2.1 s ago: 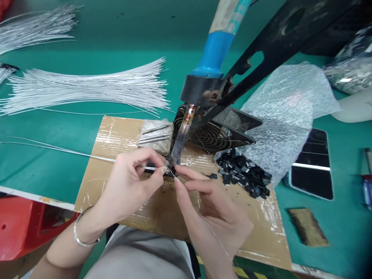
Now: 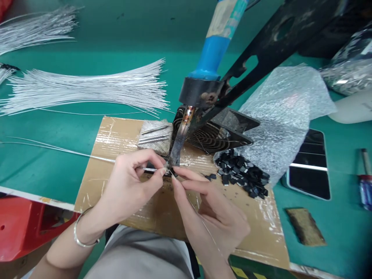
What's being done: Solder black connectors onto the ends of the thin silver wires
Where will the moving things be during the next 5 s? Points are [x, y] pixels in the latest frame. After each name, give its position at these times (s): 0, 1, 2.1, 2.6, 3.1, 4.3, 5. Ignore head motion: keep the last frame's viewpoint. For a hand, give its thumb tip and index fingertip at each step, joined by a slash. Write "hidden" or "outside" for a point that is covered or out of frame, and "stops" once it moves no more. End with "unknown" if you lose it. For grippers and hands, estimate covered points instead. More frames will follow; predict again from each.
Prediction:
solder wire strand: [201, 219] [264, 214] hidden hidden hidden [209, 247] [203, 232]
silver wire pair: hidden hidden hidden [63, 111] [113, 174] [83, 193] [88, 184]
left hand: [163, 170]/[165, 176] [133, 159]/[138, 159] [123, 105]/[124, 104] [112, 89]/[113, 93] [113, 174]/[119, 176] [153, 210]/[160, 206] [142, 201]/[158, 191]
right hand: [175, 185]/[176, 187] [312, 200]/[260, 192] unknown

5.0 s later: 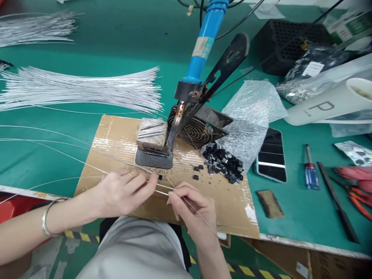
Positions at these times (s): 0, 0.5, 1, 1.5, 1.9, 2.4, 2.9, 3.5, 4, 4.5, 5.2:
solder wire strand: [194, 208] [203, 204] [176, 209] [182, 206] [182, 200] [178, 186] [181, 199] [189, 178] [188, 195] stops
silver wire pair: [93, 172] [113, 175] [94, 175] [93, 175] [94, 160] [94, 159] [94, 161] [94, 166] stops
left hand: [143, 186]/[156, 178] [126, 180]/[120, 179] [103, 155]/[107, 150] [155, 189]/[162, 197] [158, 187]/[160, 195] [160, 187]/[158, 197] [162, 186]/[157, 197] [159, 179]/[156, 188] [161, 179]/[158, 190] [162, 181]/[157, 193] [159, 182]/[158, 192]
right hand: [169, 193]/[169, 207] [188, 192]/[186, 210] [160, 200]/[163, 214] [166, 192]/[165, 204] [166, 190]/[167, 203] [177, 188]/[168, 197] [167, 190]/[165, 198] [203, 178]/[176, 180] [167, 182]/[162, 182] [167, 182]/[165, 187] [169, 181]/[165, 187]

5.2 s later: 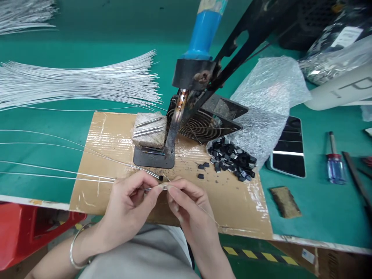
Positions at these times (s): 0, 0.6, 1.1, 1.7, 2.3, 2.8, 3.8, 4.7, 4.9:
solder wire strand: [194, 202] [194, 202] [194, 203] [196, 204] [199, 202] [197, 203] [193, 204] [220, 203] [225, 198]
silver wire pair: [81, 177] [81, 178] [80, 183] stops
left hand: [159, 187]/[158, 198] [159, 185]/[158, 197] [160, 184]/[158, 197] [159, 184]/[159, 195] [158, 189]/[159, 197] [158, 188]/[159, 197] [158, 187]/[159, 196] [158, 183]/[160, 189] [158, 183]/[160, 189]
right hand: [170, 187]/[166, 193] [170, 185]/[169, 199] [171, 184]/[165, 187] [168, 188]/[165, 189] [171, 188]/[169, 195] [172, 190]/[168, 195] [170, 190]/[167, 193] [205, 175]/[203, 175] [208, 175]/[206, 174]

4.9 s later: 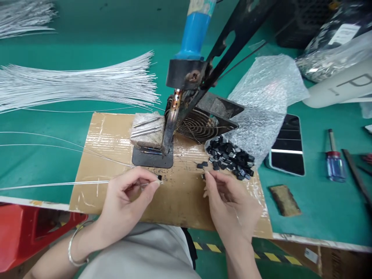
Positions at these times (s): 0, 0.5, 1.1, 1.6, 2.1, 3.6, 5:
solder wire strand: [224, 197] [217, 200] [201, 202] [199, 203] [197, 192] [202, 192] [203, 193]
silver wire pair: [80, 183] [82, 181] [83, 179] [83, 178] [84, 176] [86, 160] [84, 159]
small black connector: [204, 177] [187, 182] [167, 184] [166, 183] [168, 181] [165, 156] [165, 157]
left hand: [156, 182]/[158, 189] [157, 180]/[157, 185] [159, 182]/[159, 189] [159, 181]/[159, 189] [161, 179]/[160, 184] [158, 158]/[156, 161] [159, 157]/[156, 160]
right hand: [206, 174]/[204, 173] [190, 178]/[188, 178] [169, 179]/[164, 180] [169, 181]/[165, 181] [189, 178]/[172, 168] [180, 167]/[183, 180] [180, 168]/[184, 181]

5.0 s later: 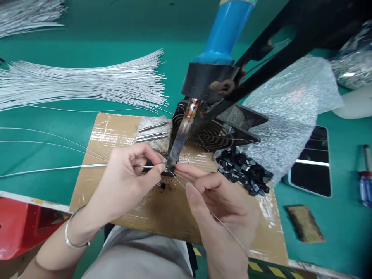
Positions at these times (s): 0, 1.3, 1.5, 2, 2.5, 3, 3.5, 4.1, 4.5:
solder wire strand: [213, 215] [213, 216] [213, 216] [212, 219] [211, 221] stops

